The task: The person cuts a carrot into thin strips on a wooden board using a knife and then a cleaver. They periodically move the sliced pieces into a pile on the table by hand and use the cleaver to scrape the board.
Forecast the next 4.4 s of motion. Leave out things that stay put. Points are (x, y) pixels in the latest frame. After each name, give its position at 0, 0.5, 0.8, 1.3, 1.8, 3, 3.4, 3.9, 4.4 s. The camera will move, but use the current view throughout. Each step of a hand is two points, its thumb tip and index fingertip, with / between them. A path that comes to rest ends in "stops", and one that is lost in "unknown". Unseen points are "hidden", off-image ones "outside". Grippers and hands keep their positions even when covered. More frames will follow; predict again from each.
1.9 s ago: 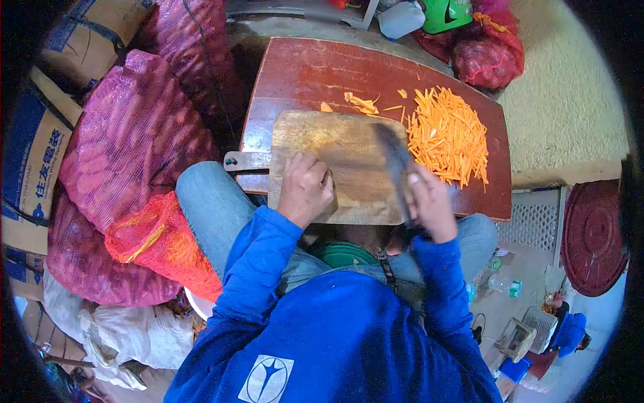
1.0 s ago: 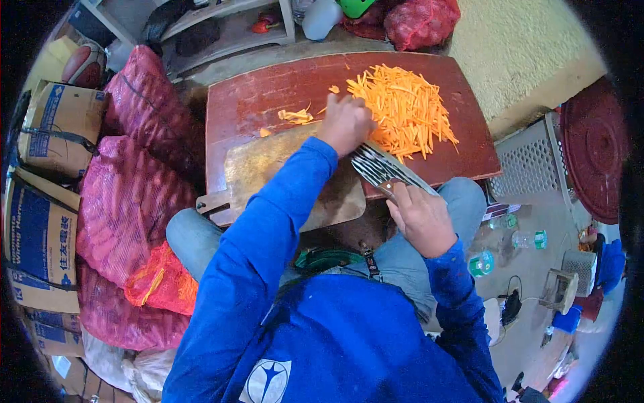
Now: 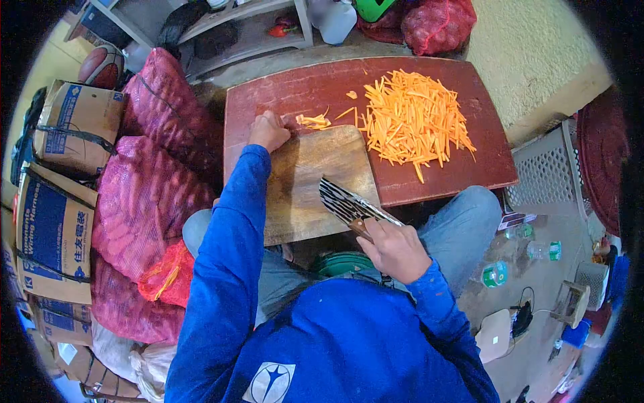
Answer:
cleaver with striped blade: (354, 207) (354, 207) (353, 206) (331, 199) (314, 203) (309, 195) (388, 147) (400, 159) (405, 160)
left hand: (284, 130)/(278, 127) (284, 131)/(278, 128) (274, 131)/(275, 125) (300, 199)/(301, 193) (303, 205)/(302, 191) (297, 196)/(295, 192) (303, 198)/(300, 197) (377, 189)/(388, 171) (370, 169)/(374, 152)
right hand: (362, 242)/(368, 226) (359, 243)/(366, 230) (360, 242)/(366, 228) (347, 222)/(343, 202) (334, 229)/(330, 206) (328, 216)/(323, 203) (400, 170)/(398, 156) (414, 181)/(411, 166) (415, 181)/(415, 167)

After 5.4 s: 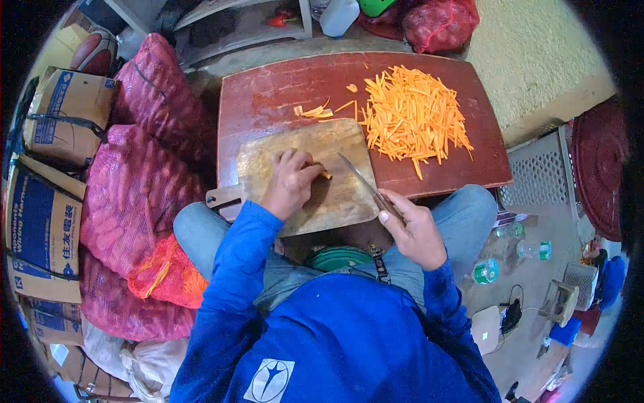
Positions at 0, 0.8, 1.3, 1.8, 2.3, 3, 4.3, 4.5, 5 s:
cleaver with striped blade: (367, 186) (338, 201) (318, 193) (311, 185) (309, 183) (308, 190) (377, 182) (360, 188) (357, 192)
carrot slice: (324, 173) (311, 180) (316, 187) (311, 186) (308, 174) (303, 171) hidden hidden hidden
small bunch of carrot slices: (315, 112) (315, 112) (315, 112) (315, 112) (315, 112) (315, 112) (322, 113) (319, 113) (317, 138)
left hand: (308, 179)/(321, 169) (303, 199)/(309, 184) (307, 201)/(309, 187) (307, 201)/(309, 185) (308, 200)/(309, 185) (298, 188)/(295, 182) (320, 107)/(317, 97) (317, 116)/(314, 106) (314, 107)/(312, 106)
right hand: (383, 213)/(383, 192) (354, 225)/(349, 206) (333, 213)/(329, 198) (331, 207)/(327, 195) (323, 205)/(320, 189) (329, 208)/(325, 195) (387, 221)/(391, 193) (369, 226)/(372, 201) (366, 230)/(366, 202)

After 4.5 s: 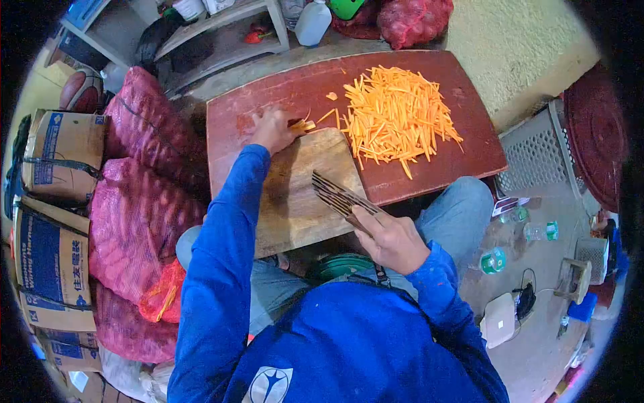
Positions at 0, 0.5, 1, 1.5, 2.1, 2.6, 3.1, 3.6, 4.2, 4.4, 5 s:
cleaver with striped blade: (345, 197) (344, 202) (339, 200) (311, 198) (305, 191) (294, 203) (287, 196) (285, 198) (288, 190) (287, 204) (345, 164)
small bunch of carrot slices: (302, 126) (301, 152) (299, 184) (285, 191) (286, 194) (281, 191) (282, 194) (278, 195) (282, 196) (284, 195) hidden
left hand: (300, 129)/(296, 119) (296, 121)/(294, 120) (297, 189)/(295, 188) (280, 197)/(274, 180) (286, 204)/(286, 193) (290, 210)/(289, 193) (288, 208)/(286, 194) (289, 208)/(287, 196) (282, 202)/(279, 195) (279, 203)/(276, 198) (283, 204)/(282, 202)
right hand: (359, 234)/(359, 210) (356, 238)/(353, 211) (354, 225)/(350, 206) (323, 217)/(318, 201) (315, 210)/(309, 190) (310, 221)/(302, 204) (303, 215)/(297, 204) (305, 216)/(300, 205) (307, 209)/(304, 197) (304, 224)/(302, 209) (362, 183)/(360, 170)

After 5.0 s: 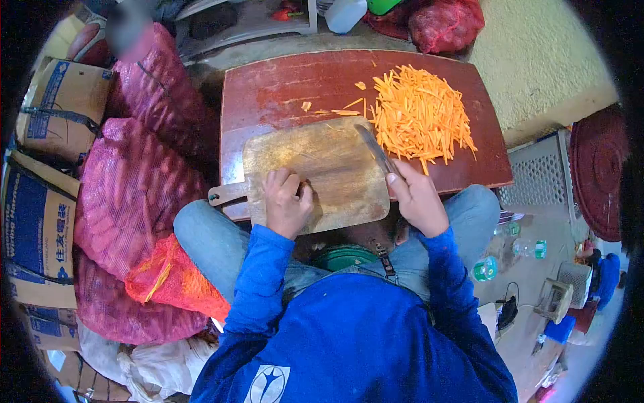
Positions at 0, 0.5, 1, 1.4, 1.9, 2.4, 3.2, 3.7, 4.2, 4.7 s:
cleaver with striped blade: (378, 153) (360, 158) (400, 139) (422, 135) (417, 135) (420, 132) (413, 133) (402, 135) (400, 138) (390, 147)
thin carrot strip: (345, 112) (345, 112) (345, 112) (345, 112) (345, 112) (345, 112) (345, 112) (348, 109) (346, 136) (342, 169)
left hand: (303, 186)/(302, 183) (304, 184)/(303, 182) (341, 167)/(339, 162) (389, 141)/(390, 136) (388, 132)/(387, 127) (379, 125)/(380, 107) (334, 99)/(335, 90) (334, 109)/(340, 106) (333, 133)/(334, 132) (337, 129)/(334, 117)
right hand: (394, 174)/(391, 162) (377, 179)/(371, 167) (417, 149)/(407, 146) (436, 145)/(424, 149) (429, 148)/(416, 144) (425, 152)/(420, 139) (415, 163)/(422, 143) (407, 164)/(413, 146) (405, 167)/(411, 145) (398, 177)/(398, 155)

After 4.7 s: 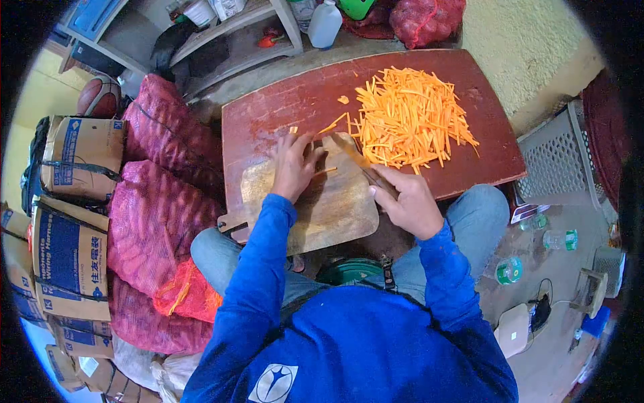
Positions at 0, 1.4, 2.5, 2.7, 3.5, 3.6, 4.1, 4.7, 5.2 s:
cleaver with striped blade: (361, 163) (380, 157) (302, 124) (294, 116) (383, 84) (378, 83) (352, 125) (364, 104) (301, 162)
wooden cutting board: (309, 194) (313, 213) (298, 216) (301, 216) (302, 216) (303, 216) (310, 213) (301, 202) (300, 206)
left hand: (318, 151)/(313, 139) (291, 150)/(288, 138) (277, 187)/(277, 174) (281, 191)/(284, 180) (282, 191)/(284, 181) (284, 190)/(288, 181) (370, 261)/(380, 244) (360, 242)/(376, 220) (361, 251)/(368, 238)
right hand: (373, 192)/(372, 169) (388, 175)/(390, 155) (301, 108)/(300, 113) (292, 103)/(291, 105) (381, 72)/(382, 72) (379, 74)/(380, 74) (351, 118)/(351, 116) (365, 102)/(366, 94) (302, 158)/(300, 153)

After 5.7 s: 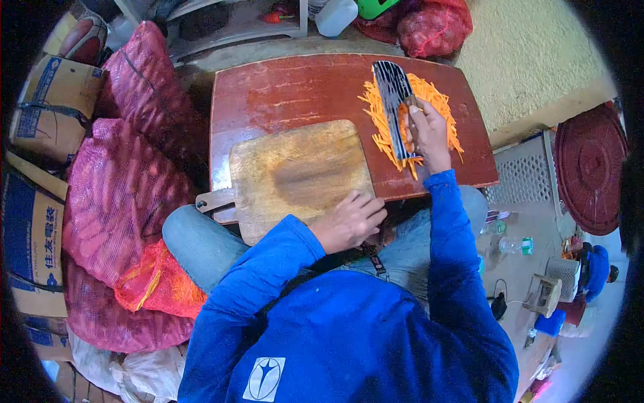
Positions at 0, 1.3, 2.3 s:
cleaver with striped blade: (396, 108) (389, 113) (342, 148)
left hand: (372, 234)/(383, 215) (390, 193)/(400, 168) (298, 153)/(299, 147)
right hand: (411, 106)/(405, 99) (403, 117)/(396, 107) (316, 225)/(303, 200)

